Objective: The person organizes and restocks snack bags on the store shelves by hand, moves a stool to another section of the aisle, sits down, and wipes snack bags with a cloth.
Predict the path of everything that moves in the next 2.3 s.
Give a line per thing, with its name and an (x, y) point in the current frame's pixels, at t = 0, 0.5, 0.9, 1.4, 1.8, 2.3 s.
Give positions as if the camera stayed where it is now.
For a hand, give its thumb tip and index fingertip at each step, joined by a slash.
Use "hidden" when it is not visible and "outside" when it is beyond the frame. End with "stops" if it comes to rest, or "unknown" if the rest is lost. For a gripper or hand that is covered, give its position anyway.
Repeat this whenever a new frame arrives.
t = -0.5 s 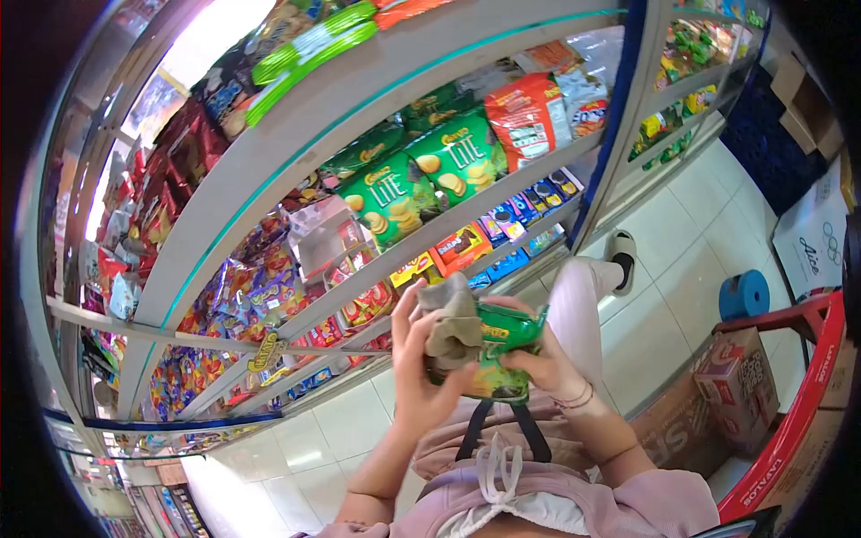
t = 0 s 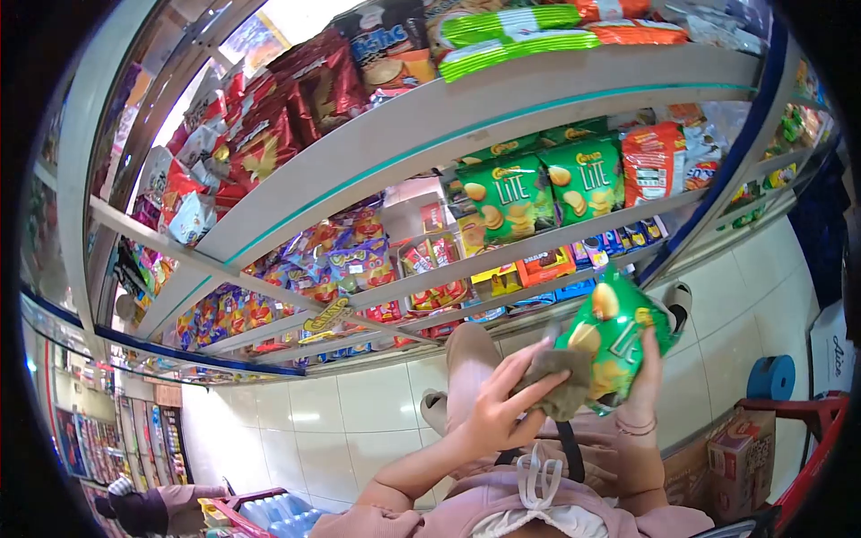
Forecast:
green Chitato Lite chip bag: (612, 339) (515, 324) (592, 323) (574, 342) (565, 318) (573, 309)
olive-gray cloth: (558, 379) (562, 348) (524, 368) (555, 320) (578, 366) (524, 368)
left hand: (537, 401)/(563, 370) (564, 373)/(560, 314) (523, 382)/(531, 353) (555, 340)/(563, 299) (579, 401)/(595, 374) (526, 377)/(528, 328)
right hand: (640, 330)/(629, 315) (557, 371)/(562, 328) (632, 321)/(624, 295) (579, 341)/(561, 314) (637, 301)/(599, 270) (642, 308)/(604, 292)

